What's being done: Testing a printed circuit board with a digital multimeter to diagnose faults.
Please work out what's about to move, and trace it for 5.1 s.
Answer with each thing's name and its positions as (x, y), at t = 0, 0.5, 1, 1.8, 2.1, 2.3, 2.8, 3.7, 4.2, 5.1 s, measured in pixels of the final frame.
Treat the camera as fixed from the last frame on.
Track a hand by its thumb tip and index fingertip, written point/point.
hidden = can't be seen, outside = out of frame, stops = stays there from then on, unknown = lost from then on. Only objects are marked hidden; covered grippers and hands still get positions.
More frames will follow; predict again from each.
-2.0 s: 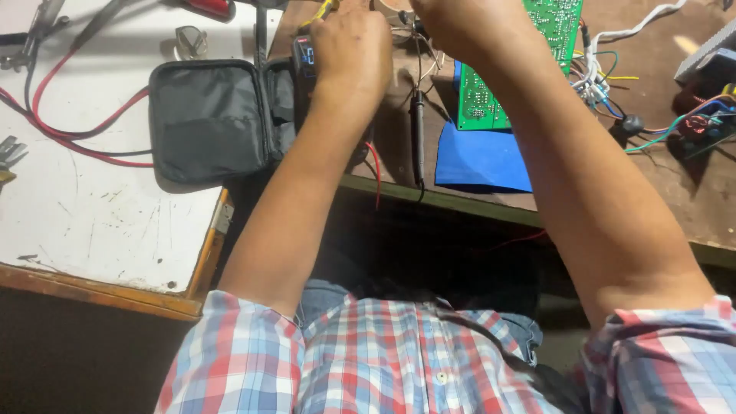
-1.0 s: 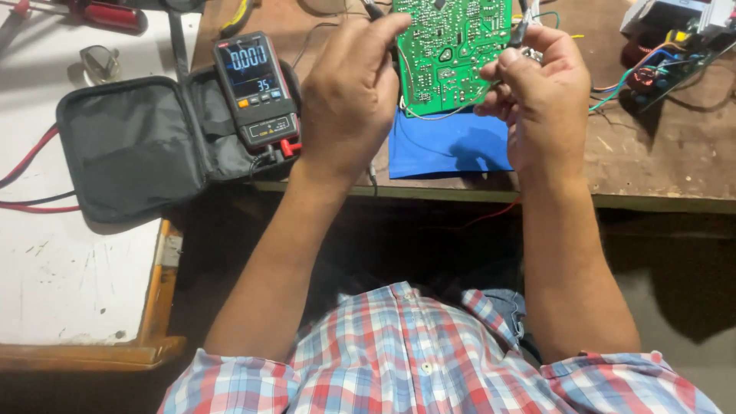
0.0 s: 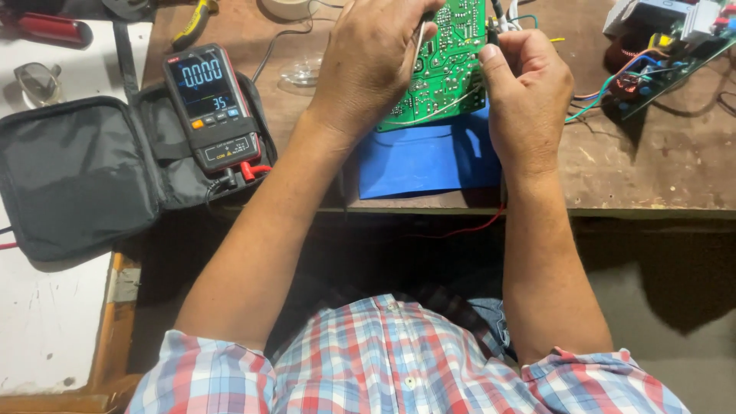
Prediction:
white jumper wire with black alligator clips: (428, 118) (425, 118) (415, 124) (410, 131) stops
left hand: (428, 27)/(436, 10) (435, 25)/(443, 11) (444, 22)/(445, 14) (442, 22)/(440, 19) (443, 17)/(440, 15) stops
right hand: (488, 50)/(490, 50) (476, 56)/(476, 44) (482, 58)/(483, 48) (471, 66)/(475, 50) (469, 67)/(470, 54) (469, 67)/(467, 57) (470, 70)/(467, 62) (470, 67)/(469, 62) (471, 66)/(470, 61) (469, 64)/(465, 56)

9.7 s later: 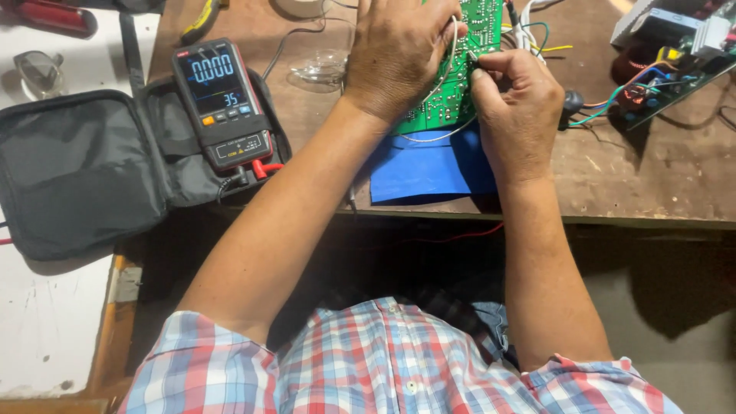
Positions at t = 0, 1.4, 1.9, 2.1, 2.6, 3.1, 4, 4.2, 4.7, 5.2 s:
white jumper wire with black alligator clips: (419, 140) (422, 137) (412, 134) (416, 156) (425, 157) (410, 156) stops
gray multimeter probe with black lead: (351, 198) (351, 198) (351, 198) (351, 198) (351, 198) (365, 187) (430, 29) (423, 26) (432, 3) (434, 13)
red and gray multimeter probe with red lead: hidden hidden hidden (543, 206) (543, 206) (540, 198) (685, 38) (639, 57) (615, 71) (598, 71)
left hand: (460, 26)/(450, 23) (456, 25)/(444, 20) (451, 17)/(445, 14) (437, 30)/(426, 25) (399, 117)/(436, 104) (349, 177)/(351, 168) outside/(429, 24) outside/(420, 39) (461, 11)/(449, 20) (457, 19)/(428, 37)
right hand: (482, 73)/(478, 65) (485, 70)/(482, 61) (493, 58)/(499, 49) (510, 58)/(520, 47) (549, 158)/(525, 134) (535, 150)/(534, 142) (584, 13)/(565, 22) (546, 31)/(549, 24) (525, 46)/(519, 44) (521, 50)/(516, 50)

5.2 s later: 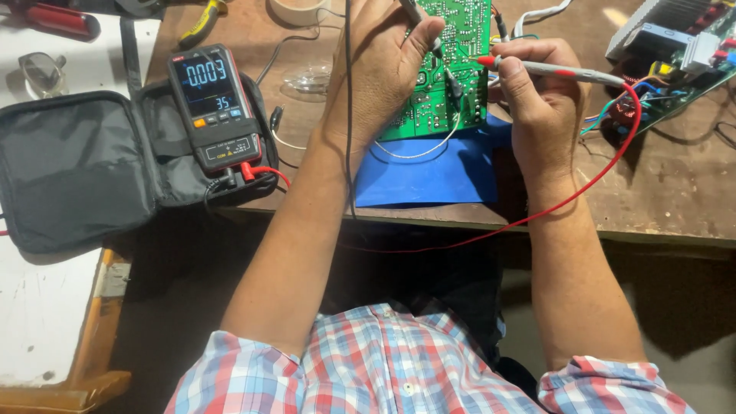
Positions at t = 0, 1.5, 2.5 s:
red and gray multimeter probe with red lead: (550, 70) (492, 78) (480, 78)
left hand: (438, 22)/(416, 41) (440, 30)/(420, 11) (445, 30)/(424, 12)

